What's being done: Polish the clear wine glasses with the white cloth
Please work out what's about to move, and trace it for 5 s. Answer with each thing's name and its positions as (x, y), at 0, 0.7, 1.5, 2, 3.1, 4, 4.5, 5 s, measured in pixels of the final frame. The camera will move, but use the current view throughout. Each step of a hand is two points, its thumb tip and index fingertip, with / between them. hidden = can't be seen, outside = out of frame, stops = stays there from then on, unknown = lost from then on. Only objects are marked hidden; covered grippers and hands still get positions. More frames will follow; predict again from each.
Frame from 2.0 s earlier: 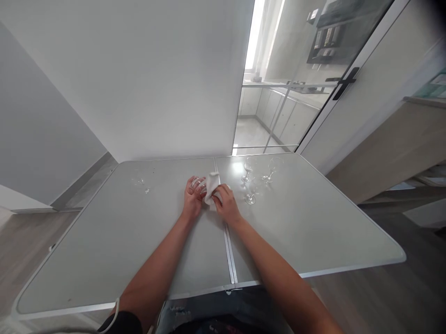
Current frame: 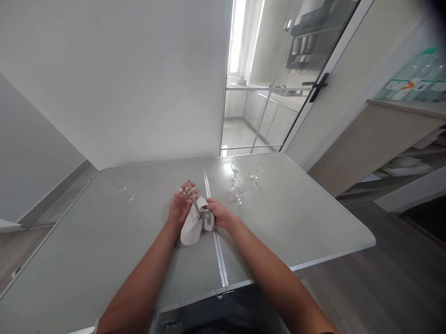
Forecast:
white cloth: (195, 223) (201, 212) (205, 211) (205, 205) (276, 214) (197, 216) (146, 217) (157, 219)
clear wine glass: (190, 194) (194, 195) (186, 192) (188, 189) (274, 185) (266, 193) stops
clear wine glass: (125, 193) (125, 193) (125, 193) (125, 193) (125, 193) (125, 193) (125, 193) (149, 187)
left hand: (178, 192)/(187, 182) (190, 199)/(189, 183) (180, 195)/(177, 180) (183, 194)/(181, 179) (184, 189)/(180, 205) (185, 190)/(183, 204) unknown
right hand: (197, 201)/(197, 205) (204, 196)/(209, 206) (202, 197)/(207, 208) (204, 203)/(198, 193) (266, 192)/(268, 198) (267, 214)/(272, 219) (110, 203)/(114, 187) (145, 188)/(152, 194)

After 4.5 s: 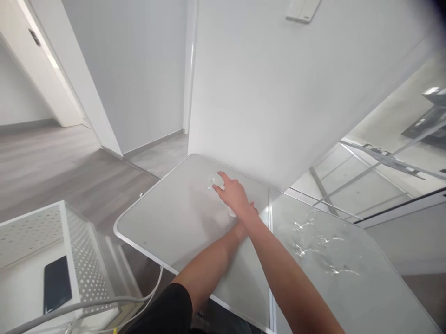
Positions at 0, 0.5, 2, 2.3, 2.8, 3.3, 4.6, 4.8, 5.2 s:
white cloth: (232, 212) (253, 222) (284, 229) (278, 226) (283, 235) (272, 220) (280, 236) (282, 231) (298, 231)
clear wine glass: (213, 184) (247, 191) (261, 210) (263, 210) (264, 212) (262, 209) (263, 213) (267, 214) (273, 224)
right hand: (216, 186)/(220, 175) (257, 193)/(253, 199) (285, 229)/(286, 220) (281, 231)/(279, 219) (286, 233)/(279, 228) (277, 235)/(272, 220) (285, 231)/(275, 229) (284, 230)/(278, 225) (300, 236)/(295, 234)

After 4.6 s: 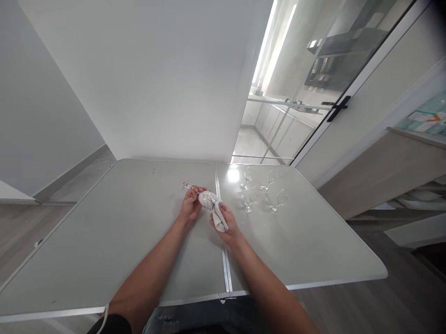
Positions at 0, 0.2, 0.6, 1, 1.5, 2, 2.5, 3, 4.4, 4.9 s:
white cloth: (215, 210) (217, 205) (229, 198) (235, 205) (247, 184) (219, 197) (225, 196) (226, 198) (215, 194) (205, 211)
clear wine glass: (201, 195) (205, 194) (216, 200) (222, 207) (215, 189) (215, 195) (219, 195) (221, 196) (211, 192) (206, 194)
left hand: (197, 193)/(197, 193) (203, 192)/(204, 192) (207, 194)/(217, 205) (216, 213)/(223, 217) (218, 197)/(221, 194) (213, 202)/(210, 208) (217, 207)/(212, 214) (218, 207)/(213, 215) (214, 205)/(212, 210) (199, 187)/(211, 186)
right hand: (216, 204)/(211, 206) (215, 203)/(214, 201) (230, 202)/(228, 202) (234, 206)/(232, 208) (251, 182)/(245, 183) (226, 188)/(219, 187) (222, 196)/(223, 186) (224, 199)/(221, 189) (214, 195)/(215, 193) (208, 197)/(204, 202)

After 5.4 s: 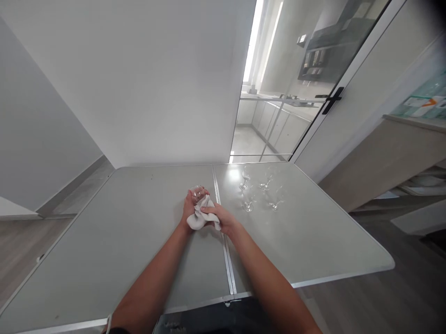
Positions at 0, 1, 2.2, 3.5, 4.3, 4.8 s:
left hand: (191, 189)/(203, 190) (186, 187)/(199, 189) (181, 187)/(195, 186) (187, 187)/(200, 186) (186, 186)/(198, 185) (177, 187)/(191, 185)

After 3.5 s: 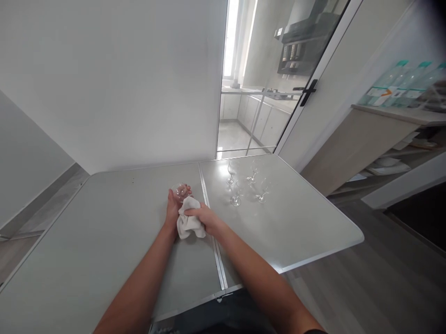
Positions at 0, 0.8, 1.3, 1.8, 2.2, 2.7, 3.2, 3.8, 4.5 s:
white cloth: (190, 220) (189, 209) (188, 214) (197, 207) (197, 212) (194, 212) (310, 199) (281, 190) hidden
clear wine glass: (181, 194) (181, 193) (175, 196) (175, 199) (178, 196) (187, 200) (352, 194) (280, 174) (274, 180)
left hand: (170, 188)/(185, 186) (170, 188)/(182, 186) (160, 189)/(176, 186) (157, 189)/(174, 185) (163, 187)/(175, 184) (178, 200)/(189, 186) (177, 190)/(173, 208) (183, 193)/(177, 208) (183, 192)/(177, 207)
right hand: (186, 212)/(186, 212) (189, 211)/(190, 209) (185, 211)/(185, 209) (196, 209)/(198, 209) (190, 206)/(195, 213) (189, 211)/(189, 212) (301, 185)/(300, 181) (274, 181)/(274, 181) unknown

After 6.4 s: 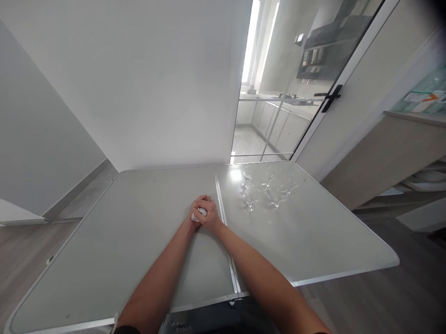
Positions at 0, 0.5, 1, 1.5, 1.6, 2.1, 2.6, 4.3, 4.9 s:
white cloth: (199, 214) (226, 220) (290, 222) (281, 215) (268, 211) (174, 214) (167, 208) (216, 186) (183, 216)
clear wine glass: (278, 198) (278, 198) (282, 198) (278, 199) (265, 195) (171, 192) (161, 190) hidden hidden
clear wine glass: (251, 199) (251, 199) (253, 198) (240, 190) (197, 188) (135, 195) (134, 196) hidden hidden
clear wine glass: (246, 180) (246, 180) (246, 180) (246, 180) (246, 180) (246, 180) (246, 180) (146, 205) (134, 213)
clear wine glass: (268, 181) (268, 181) (268, 181) (268, 181) (268, 181) (268, 181) (268, 181) (212, 184) (160, 209)
left hand: (207, 196)/(205, 204) (216, 201)/(214, 199) (265, 209)/(248, 190) (249, 195)/(237, 183) (209, 189)/(198, 179) (145, 194)/(132, 189) (147, 198)/(132, 189) (151, 202)/(134, 196) (133, 212)/(118, 205)
right hand: (195, 210)/(194, 214) (225, 213)/(215, 212) (277, 204)/(284, 198) (276, 200)/(278, 201) (261, 200)/(263, 201) (166, 203)/(167, 204) (159, 200)/(163, 199) (206, 188)/(214, 176) (147, 222)/(154, 204)

